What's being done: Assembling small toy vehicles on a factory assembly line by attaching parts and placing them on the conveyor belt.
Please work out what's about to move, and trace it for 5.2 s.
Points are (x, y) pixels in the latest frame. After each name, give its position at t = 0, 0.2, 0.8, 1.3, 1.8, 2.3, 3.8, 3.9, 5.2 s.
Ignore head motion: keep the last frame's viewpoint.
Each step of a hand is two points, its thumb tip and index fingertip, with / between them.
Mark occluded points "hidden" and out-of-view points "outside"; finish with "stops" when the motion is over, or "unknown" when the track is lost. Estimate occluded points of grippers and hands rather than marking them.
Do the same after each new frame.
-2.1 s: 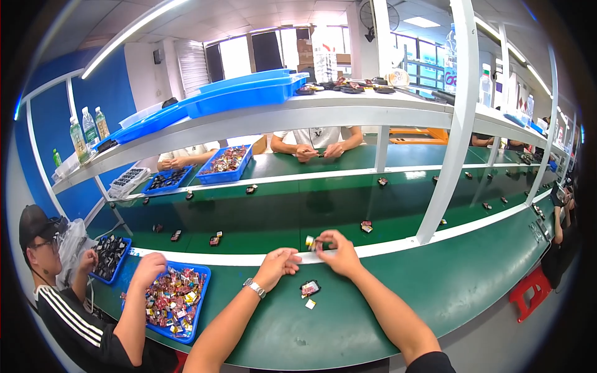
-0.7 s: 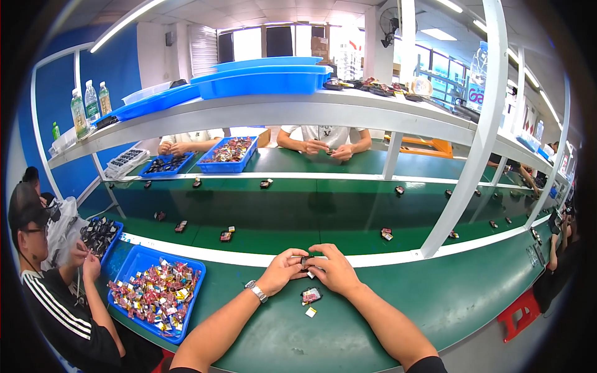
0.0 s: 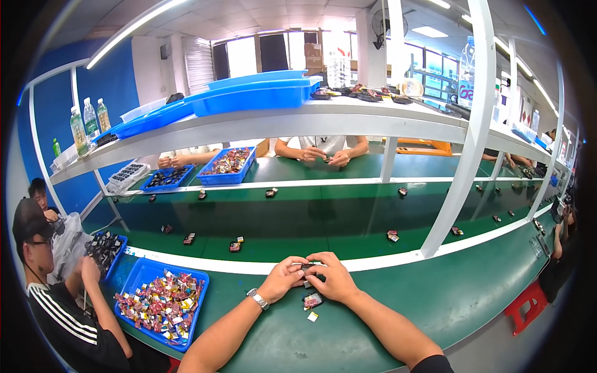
black toy shell with red circuit board: (308, 269) (309, 269) (308, 269) (308, 270) (306, 270) (307, 271) (307, 269) (307, 270) (385, 243)
right hand: (310, 277)/(309, 273) (309, 277)/(307, 271) (308, 276)/(305, 270) (308, 276)/(305, 270) (306, 278)/(303, 271) (312, 274)/(308, 266) (310, 275)/(308, 271) (310, 275)/(308, 271) (317, 305)/(310, 282)

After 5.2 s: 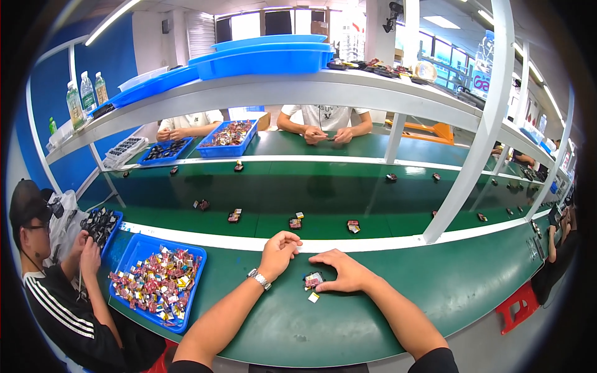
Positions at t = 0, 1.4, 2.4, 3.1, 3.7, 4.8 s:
black toy shell with red circuit board: (313, 281) (323, 259) (322, 255) stops
left hand: (295, 243)/(297, 240) (312, 262)/(320, 249) (311, 257)/(317, 249) stops
right hand: (318, 286)/(313, 261) (321, 264)/(320, 261) (317, 263)/(314, 257) (319, 257)/(317, 249) stops

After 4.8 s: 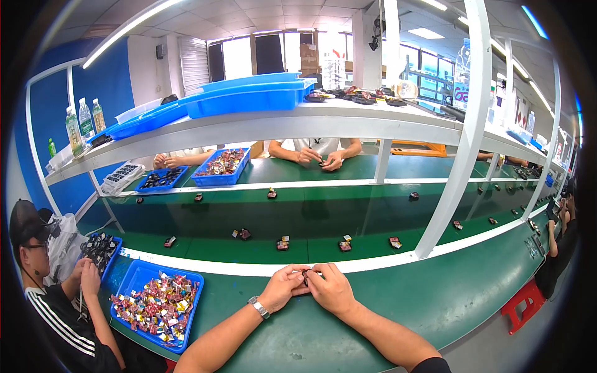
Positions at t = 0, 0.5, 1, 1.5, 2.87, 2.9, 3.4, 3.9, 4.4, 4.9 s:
black toy shell with red circuit board: (308, 276) (311, 275) (312, 274) (323, 259) (411, 238) stops
black toy shell with red circuit board: (345, 244) (345, 244) (345, 244) (345, 244) (304, 278) (304, 278) (309, 276) stops
left hand: (303, 276)/(308, 269) (303, 273)/(306, 268) (304, 276)/(309, 267) (296, 273)/(297, 260) (299, 273)/(307, 267) stops
right hand: (312, 279)/(310, 274) (309, 277)/(310, 270) (313, 271)/(314, 265) (322, 254)/(326, 250) (312, 282)/(306, 270) (312, 281)/(307, 270) (313, 284)/(313, 278) (311, 283)/(311, 280) (312, 283)/(310, 280) (308, 282)/(307, 277)

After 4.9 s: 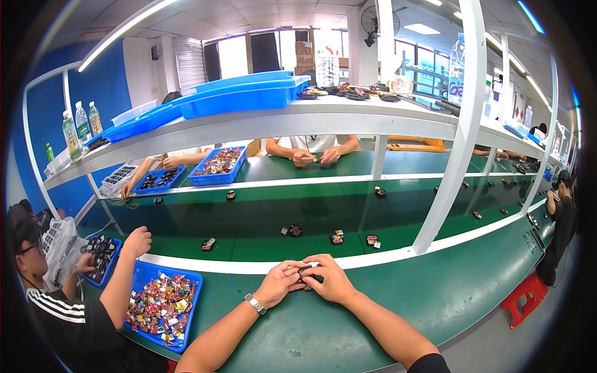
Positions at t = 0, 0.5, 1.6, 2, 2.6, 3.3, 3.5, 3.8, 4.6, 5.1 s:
black toy shell with red circuit board: (306, 272) (304, 272) (302, 272) (304, 272) (306, 272) (313, 244) (315, 236) stops
black toy shell with red circuit board: (337, 238) (337, 238) (337, 238) (337, 238) (337, 238) (376, 229) (373, 228) (372, 226) (317, 325) (317, 325)
black toy shell with red circuit board: (295, 230) (295, 230) (295, 230) (295, 230) (295, 230) (295, 230) (363, 220) (383, 231) (302, 291) (285, 275)
left hand: (298, 273)/(302, 266) (298, 273)/(301, 266) (297, 272)/(301, 265) (297, 273)/(300, 266) (296, 272)/(298, 268) (307, 229)/(301, 220) (338, 233)/(330, 220) (344, 250)/(343, 240) (294, 272)/(306, 271) (297, 278)/(305, 270)
right hand: (306, 280)/(304, 275) (304, 279)/(301, 273) (305, 276)/(304, 270) (304, 275)/(305, 271) (301, 272)/(304, 264) (366, 237)/(377, 228) (363, 236)/(374, 225) (363, 233)/(374, 223) (311, 287)/(299, 266) (310, 286)/(310, 281)

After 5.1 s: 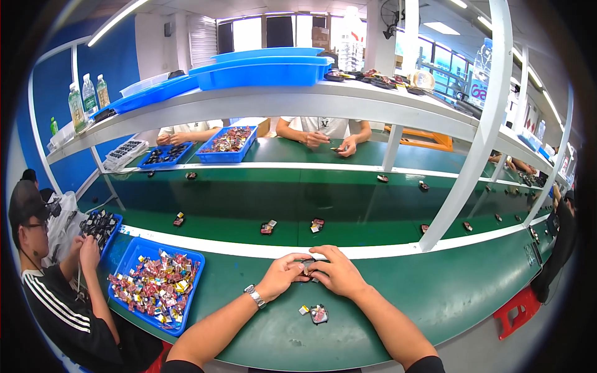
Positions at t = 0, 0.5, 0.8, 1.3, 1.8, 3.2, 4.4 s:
right hand: (315, 275)/(315, 269) (312, 275)/(312, 273) (311, 275)/(310, 272) (309, 277)/(306, 270) (309, 274)/(305, 267) (311, 272)/(310, 267) (398, 221)/(406, 218)

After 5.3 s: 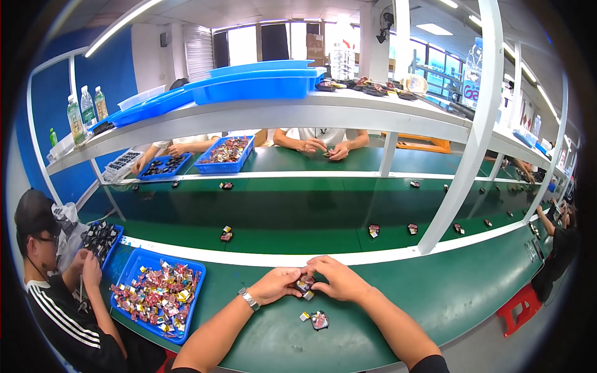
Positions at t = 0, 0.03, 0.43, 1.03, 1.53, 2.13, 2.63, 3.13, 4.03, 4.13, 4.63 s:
left hand: (297, 269)/(310, 273) (299, 272)/(311, 275) (300, 272)/(308, 265) (302, 275)/(309, 267) (305, 275)/(312, 266) (299, 272)/(307, 266) stops
right hand: (314, 288)/(312, 273) (314, 288)/(311, 273) (313, 278)/(310, 271) (313, 281)/(311, 276) (312, 282)/(310, 278) (307, 281)/(304, 276) (305, 280)/(302, 274) (307, 280)/(305, 274) (310, 276)/(309, 270) stops

